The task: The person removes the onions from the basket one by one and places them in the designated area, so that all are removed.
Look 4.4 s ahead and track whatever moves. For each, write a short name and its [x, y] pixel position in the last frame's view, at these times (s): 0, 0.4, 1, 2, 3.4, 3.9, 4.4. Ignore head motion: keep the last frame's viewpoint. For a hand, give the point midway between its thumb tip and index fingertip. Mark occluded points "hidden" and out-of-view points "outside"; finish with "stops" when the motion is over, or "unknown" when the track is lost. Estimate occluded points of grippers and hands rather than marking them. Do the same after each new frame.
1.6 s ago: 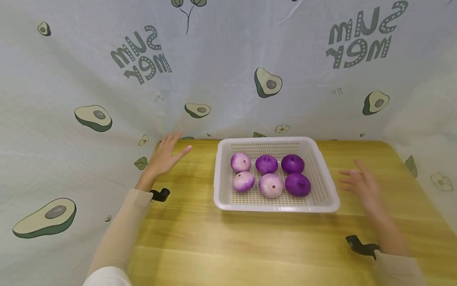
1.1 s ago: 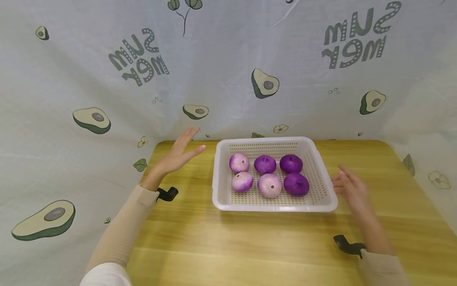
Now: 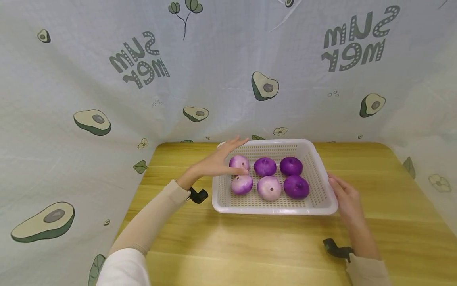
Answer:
pale pink-purple onion: [269, 188] [269, 188] [269, 188] [271, 189] [246, 156] [220, 143] [200, 145]
left hand: [255, 155] [271, 164] [284, 180] [283, 192] [259, 156] [232, 143] [211, 145]

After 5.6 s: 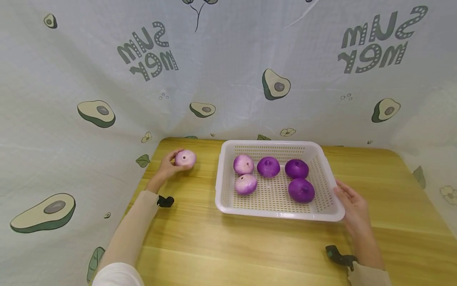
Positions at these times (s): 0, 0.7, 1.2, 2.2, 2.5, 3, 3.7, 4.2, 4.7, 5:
left hand: [193, 158] [194, 162] [192, 161] [218, 143] [233, 145] [252, 160] [259, 176] [258, 178] [260, 183] [260, 184]

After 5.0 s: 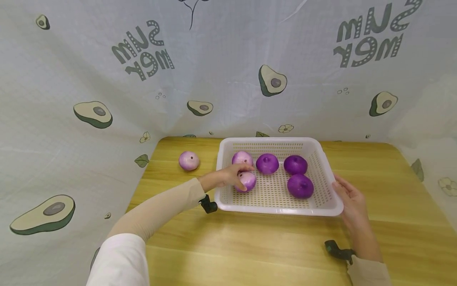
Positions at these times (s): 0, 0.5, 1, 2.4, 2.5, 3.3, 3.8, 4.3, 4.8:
pale pink-purple onion: [246, 181] [248, 182] [250, 183] [237, 156] [231, 154] [197, 147] [179, 147] [164, 152] [164, 158]
left hand: [259, 181] [260, 183] [263, 184] [247, 156] [242, 152] [206, 144] [188, 143] [173, 148] [173, 156]

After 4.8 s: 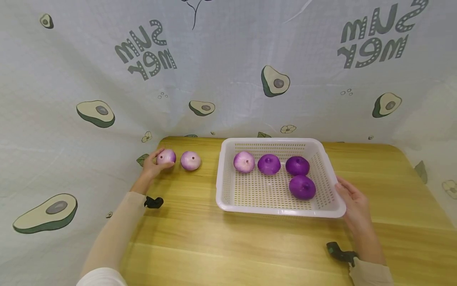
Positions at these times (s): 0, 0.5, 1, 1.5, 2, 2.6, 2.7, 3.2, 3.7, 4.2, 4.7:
left hand: [175, 155] [176, 160] [177, 162] [175, 158] [189, 137] [226, 130] [231, 133] [255, 146] [260, 153] [260, 158] [258, 162]

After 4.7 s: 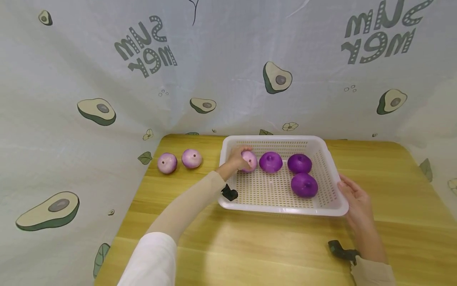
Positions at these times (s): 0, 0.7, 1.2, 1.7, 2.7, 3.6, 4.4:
pale pink-purple onion: [247, 161] [249, 160] [253, 154] [244, 148] [194, 159] [179, 177] [179, 179]
left hand: [260, 161] [262, 159] [264, 152] [256, 145] [203, 157] [188, 175] [185, 172]

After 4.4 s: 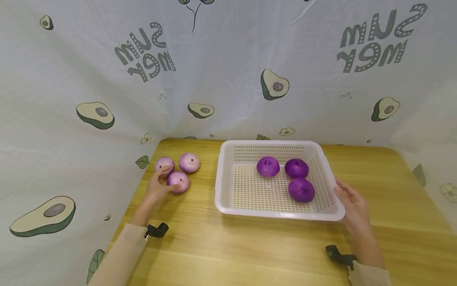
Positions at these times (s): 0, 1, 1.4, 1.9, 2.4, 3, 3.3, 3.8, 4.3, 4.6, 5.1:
left hand: [183, 176] [227, 147] [249, 145] [265, 148] [275, 154] [277, 159] [280, 164] [281, 167] [282, 167] stops

